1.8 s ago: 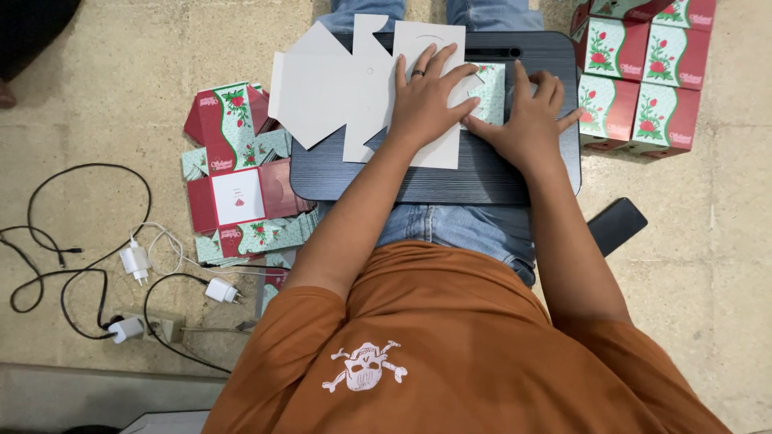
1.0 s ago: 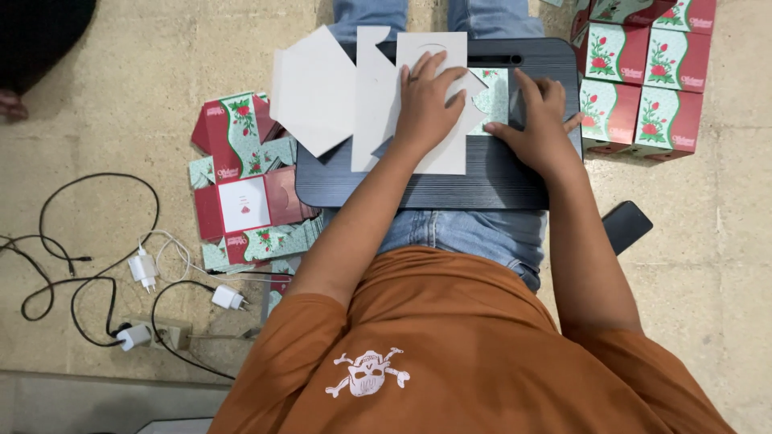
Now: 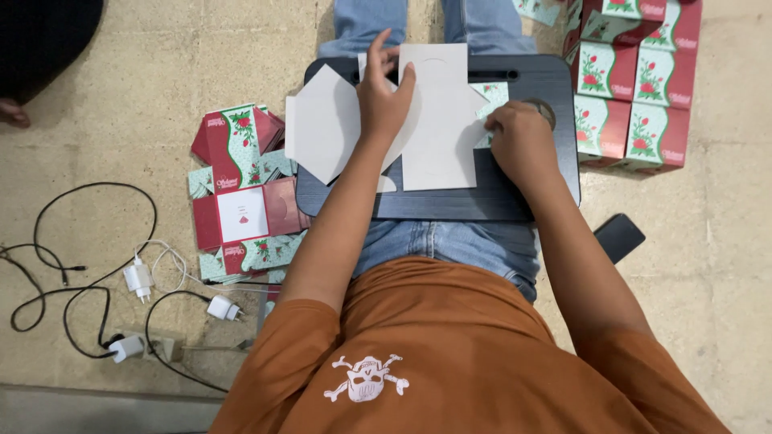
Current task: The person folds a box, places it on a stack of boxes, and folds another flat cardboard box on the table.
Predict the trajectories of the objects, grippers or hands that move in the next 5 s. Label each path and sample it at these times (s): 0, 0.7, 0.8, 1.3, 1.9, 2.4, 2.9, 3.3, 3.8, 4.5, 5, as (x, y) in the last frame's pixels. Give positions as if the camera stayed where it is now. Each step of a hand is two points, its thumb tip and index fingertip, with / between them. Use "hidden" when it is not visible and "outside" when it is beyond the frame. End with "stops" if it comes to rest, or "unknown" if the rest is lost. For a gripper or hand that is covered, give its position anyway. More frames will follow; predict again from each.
red and mint floral cardboard box blank: (402, 121) (400, 127) (399, 128) (398, 138) (397, 136) (393, 137) (387, 140) (385, 141) (391, 140) (405, 138) (400, 142)
left hand: (409, 65)/(388, 33) (426, 99)/(430, 92) (427, 103)/(431, 97) (421, 115)/(420, 109) (410, 119)/(418, 104) (409, 113)/(421, 100) (397, 103)/(410, 101) (396, 106)/(407, 103) (404, 103)/(415, 101) (414, 105)/(427, 98) (412, 92)/(433, 97)
right hand: (503, 129)/(489, 129) (467, 89)/(463, 91) (470, 94)/(459, 89) (445, 103)/(449, 108) (438, 102)/(434, 102) (436, 103)/(443, 105) (430, 101)/(433, 103) (417, 110)/(420, 113) (430, 127)/(424, 121) (473, 188)/(469, 159) (449, 151)/(474, 118)

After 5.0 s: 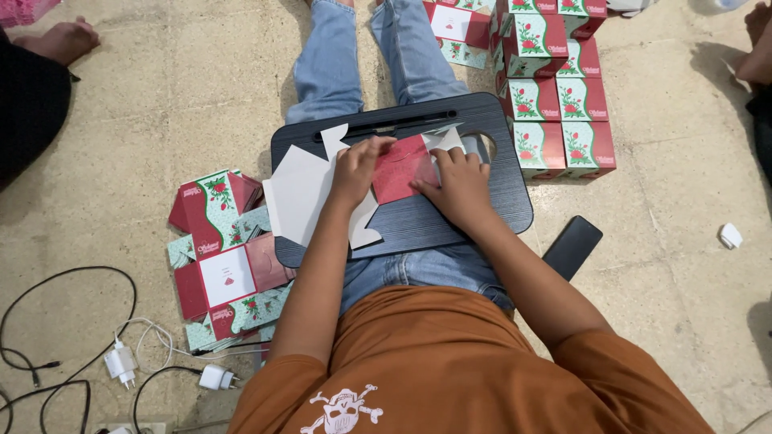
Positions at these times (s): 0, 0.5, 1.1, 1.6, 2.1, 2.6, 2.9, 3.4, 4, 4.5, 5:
red and mint floral cardboard box blank: (372, 183) (372, 180) (372, 178) (372, 178) (371, 179) (408, 168) (409, 167) (408, 170) (413, 162) stops
left hand: (375, 139)/(395, 140) (400, 168)/(401, 153) (401, 164)/(400, 153) (399, 161)/(399, 153) (396, 155)/(396, 145) (373, 142)/(355, 120) (371, 139)/(346, 111) (364, 148)/(337, 111) (404, 174)/(396, 160) (388, 156)/(388, 149) (390, 158)/(393, 151)
right hand: (416, 185)/(433, 154) (385, 205)/(416, 172) (381, 197)/(419, 174) (406, 191)/(428, 174) (404, 193)/(425, 174) (446, 177)/(457, 158) (452, 166)/(457, 151) (449, 166)/(451, 158) (446, 156)/(437, 152) (392, 155)/(388, 139) (393, 158)/(393, 141)

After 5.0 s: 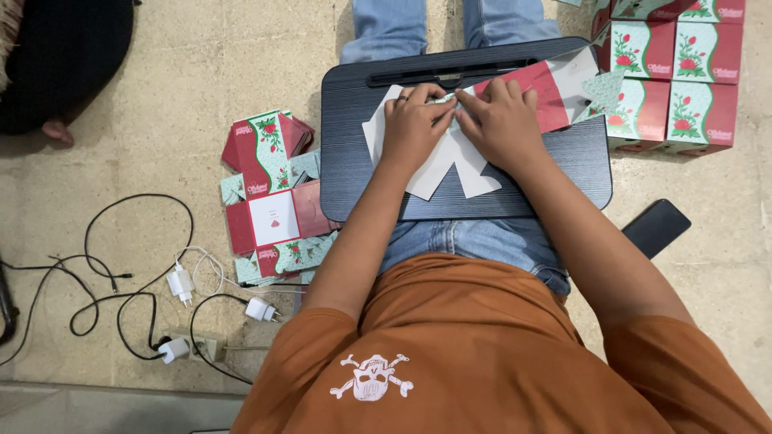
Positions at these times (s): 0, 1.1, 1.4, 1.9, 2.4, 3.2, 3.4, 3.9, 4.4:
left hand: (454, 113)/(458, 105) (451, 102)/(450, 104) (453, 107)/(459, 103) (450, 113)/(457, 73) (467, 125)/(462, 98) (462, 124)/(460, 98) (463, 124)/(460, 97) (462, 122)/(461, 97) (403, 99)/(405, 79)
right hand: (457, 114)/(459, 93) (490, 115)/(484, 100) (503, 171)/(489, 126) (479, 142)/(492, 127) (455, 158)/(482, 134) (476, 152)/(482, 126) (486, 145)/(489, 121) (470, 153)/(484, 122) (461, 149)/(484, 120)

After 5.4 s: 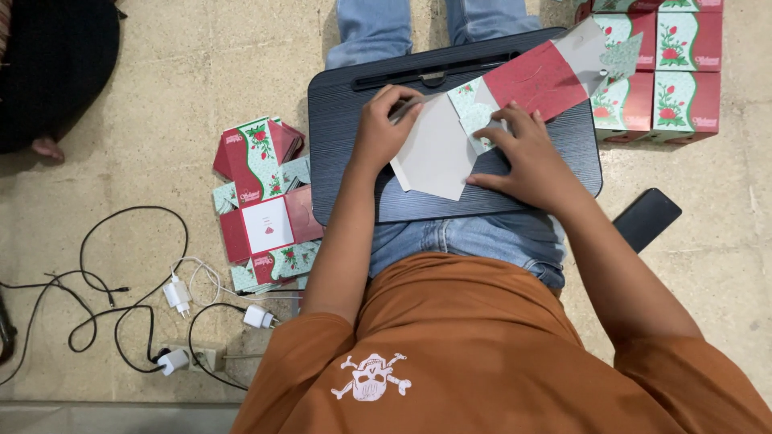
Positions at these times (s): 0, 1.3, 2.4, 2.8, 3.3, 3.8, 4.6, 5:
left hand: (419, 102)/(422, 96) (409, 139)/(419, 120) (406, 146)/(412, 125) (403, 155)/(396, 125) outside (507, 324)/(542, 376) (446, 156)/(437, 104) (433, 177)/(413, 115)
right hand: (469, 181)/(475, 135) (452, 118)/(447, 96) (454, 116)/(447, 96) (480, 143)/(461, 113) (478, 189)/(455, 137) (454, 154)/(453, 138) (457, 167)/(458, 143) (436, 169)/(456, 140)

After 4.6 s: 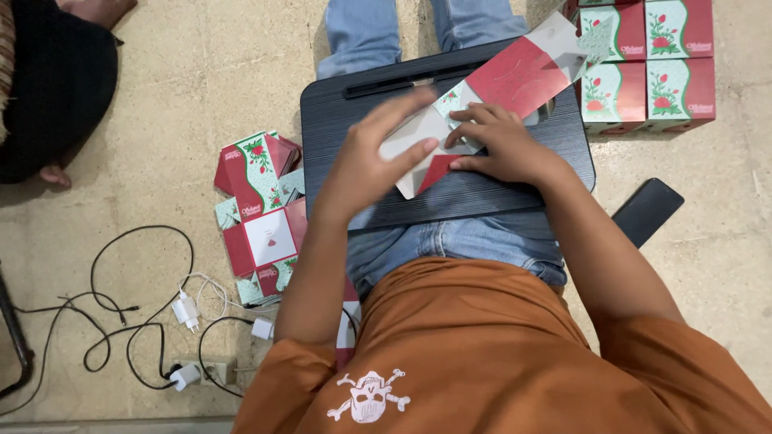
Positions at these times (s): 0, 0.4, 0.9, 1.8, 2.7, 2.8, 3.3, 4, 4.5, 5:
red and mint floral cardboard box blank: (479, 106) (481, 106) (481, 107) (424, 109) (407, 111) (399, 117) (386, 123) (405, 103) (391, 120) (390, 121)
left hand: (436, 162)/(423, 111) (428, 181)/(404, 122) (417, 183)/(404, 126) (445, 210)/(418, 175) (457, 180)/(439, 155) (462, 180)/(446, 155) (465, 171)/(460, 135) (449, 138)/(463, 124) (487, 162)/(470, 125) (474, 155)/(472, 122)
right hand: (452, 169)/(451, 146) (431, 173)/(448, 143) (451, 158)/(451, 137) (438, 148)/(433, 128) (483, 161)/(470, 141) (482, 152)/(470, 137) (482, 144)/(479, 116) (453, 184)/(457, 120) (476, 131)/(481, 114) (486, 132)/(495, 98)

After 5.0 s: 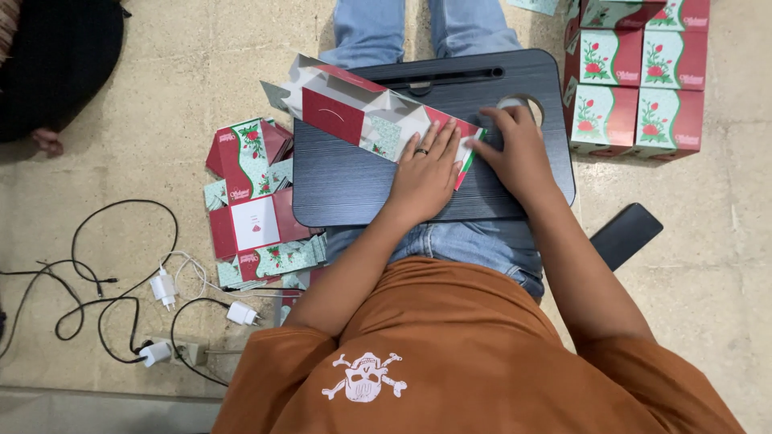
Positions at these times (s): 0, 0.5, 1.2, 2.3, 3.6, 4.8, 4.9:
red and mint floral cardboard box blank: (380, 122) (380, 122) (415, 130) (402, 165) (421, 147) stops
left hand: (457, 163)/(459, 131) (443, 163)/(453, 149) (303, 159)/(312, 151) (317, 185)/(295, 192) (394, 173)/(357, 127) (340, 144)/(337, 134) (369, 154)/(367, 136)
right hand: (472, 143)/(483, 110) (439, 200)/(447, 139) (514, 124)/(496, 119) (490, 155)/(481, 148) (427, 165)/(433, 116) (425, 161)/(396, 145) (425, 161)/(396, 145)

